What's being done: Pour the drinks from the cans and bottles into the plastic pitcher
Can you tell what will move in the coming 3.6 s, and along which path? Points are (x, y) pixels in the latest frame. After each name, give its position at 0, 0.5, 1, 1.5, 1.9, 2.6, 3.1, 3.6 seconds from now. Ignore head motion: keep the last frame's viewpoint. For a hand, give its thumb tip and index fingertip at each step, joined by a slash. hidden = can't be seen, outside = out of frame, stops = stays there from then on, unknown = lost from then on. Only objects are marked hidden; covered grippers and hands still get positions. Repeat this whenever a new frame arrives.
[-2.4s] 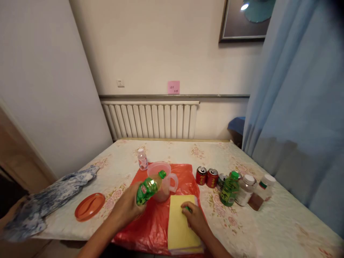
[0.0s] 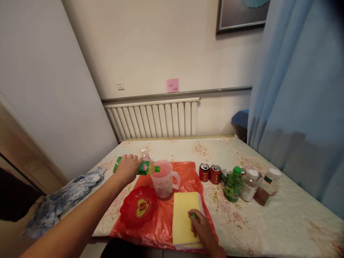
green tea bottle: (138, 167) (148, 204) (162, 225) (159, 230) (155, 226) (156, 216) (159, 220) (152, 209)
green bottle cap: (193, 216) (189, 205) (177, 202) (172, 208) (164, 202) (163, 194) (166, 198) (159, 189)
left hand: (134, 168)/(141, 163) (146, 220)/(150, 200) (164, 242)/(167, 224) (161, 247)/(166, 227) (154, 250)/(161, 222) (156, 238)/(162, 212) (159, 240)/(165, 216) (153, 228)/(155, 204)
right hand: (191, 215)/(188, 214) (189, 207)/(189, 203) (180, 205)/(176, 201) (179, 214)/(170, 208) (170, 210)/(164, 198) (168, 201)/(166, 191) (171, 205)/(167, 197) (175, 198)/(174, 191)

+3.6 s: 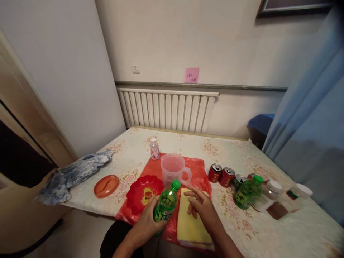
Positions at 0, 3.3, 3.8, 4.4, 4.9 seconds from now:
green tea bottle: (166, 204) (169, 157) stops
green tea bottle: (248, 193) (246, 196) (206, 210) (156, 178) (144, 163)
green bottle cap: (176, 185) (149, 144) stops
green bottle cap: (258, 179) (254, 182) (225, 193) (200, 207) (199, 216)
left hand: (163, 222)/(165, 197) (199, 237)/(198, 227) (206, 231)/(205, 197) (151, 191)/(154, 176) (137, 166)/(146, 160)
right hand: (190, 196)/(187, 187) (253, 183)/(248, 180) (221, 196)/(214, 193) (197, 206)/(194, 205) (197, 215)/(193, 211)

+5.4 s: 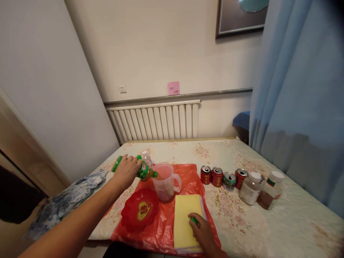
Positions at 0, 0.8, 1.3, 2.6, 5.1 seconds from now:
green tea bottle: (137, 168) (142, 163) (140, 166) (157, 222) (136, 172)
green bottle cap: (193, 220) (193, 220) (194, 220) (180, 199) (134, 164)
left hand: (135, 167)/(140, 166) (141, 162)/(145, 161) (138, 165)/(143, 163) (158, 245)/(163, 213) unknown
right hand: (191, 220)/(188, 217) (190, 219)/(189, 217) (191, 220)/(189, 217) (178, 203)/(171, 198) (257, 183)/(257, 178)

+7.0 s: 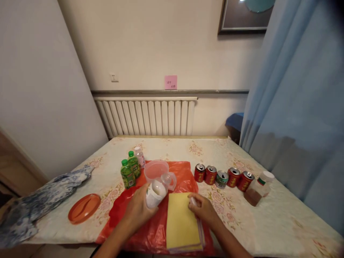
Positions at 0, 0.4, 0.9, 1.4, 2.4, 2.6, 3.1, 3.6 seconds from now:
clear bottle with white label: (156, 193) (132, 176) (130, 168) (135, 162) (134, 168) (130, 175) (153, 220) (163, 230)
white bottle cap: (193, 201) (187, 215) (188, 215) (189, 214) (190, 215) (190, 213) (174, 196) (173, 208)
left hand: (152, 205)/(155, 185) (127, 182)/(131, 170) (123, 170)/(133, 163) (134, 162)/(140, 157) (128, 171)/(135, 163) (127, 182)/(131, 168) (148, 240)/(154, 213) (163, 252)/(165, 219)
right hand: (190, 205)/(188, 198) (184, 218)/(183, 213) (185, 216)/(184, 212) (186, 216)/(185, 211) (186, 216)/(185, 211) (186, 215)/(185, 209) (175, 205)/(170, 193) (177, 217)/(168, 210)

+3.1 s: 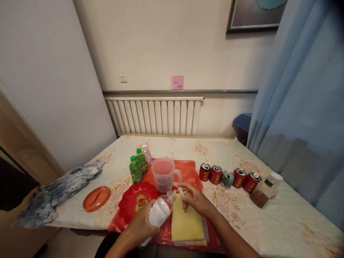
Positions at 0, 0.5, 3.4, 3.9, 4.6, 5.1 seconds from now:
clear bottle with white label: (159, 213) (169, 222) (155, 153) stops
clear bottle with red and green label: (266, 191) (266, 191) (266, 191) (264, 188) (226, 198) (197, 179)
white bottle cap: (180, 191) (179, 201) (154, 145) stops
white bottle cap: (276, 177) (276, 177) (276, 177) (274, 175) (223, 183) (160, 178)
left hand: (156, 229)/(161, 205) (169, 240)/(171, 212) unknown
right hand: (181, 198)/(176, 188) (183, 209)/(174, 202) (235, 164)/(235, 156) (262, 189)/(276, 184) (229, 206)/(228, 191) (197, 184)/(194, 172)

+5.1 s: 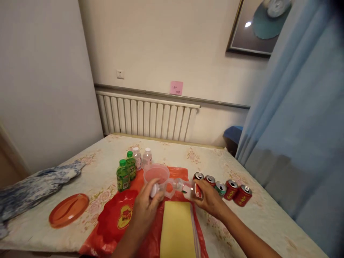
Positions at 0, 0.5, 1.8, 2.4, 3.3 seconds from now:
clear bottle with red and green label: (191, 190) (181, 165) (178, 179) (185, 192) (189, 199)
white bottle cap: (155, 190) hidden (148, 187) (165, 191) (172, 194)
right hand: (194, 197)/(191, 183) (185, 163)/(179, 159) (183, 183)/(176, 172) (189, 199)/(183, 185) (192, 207)/(187, 190)

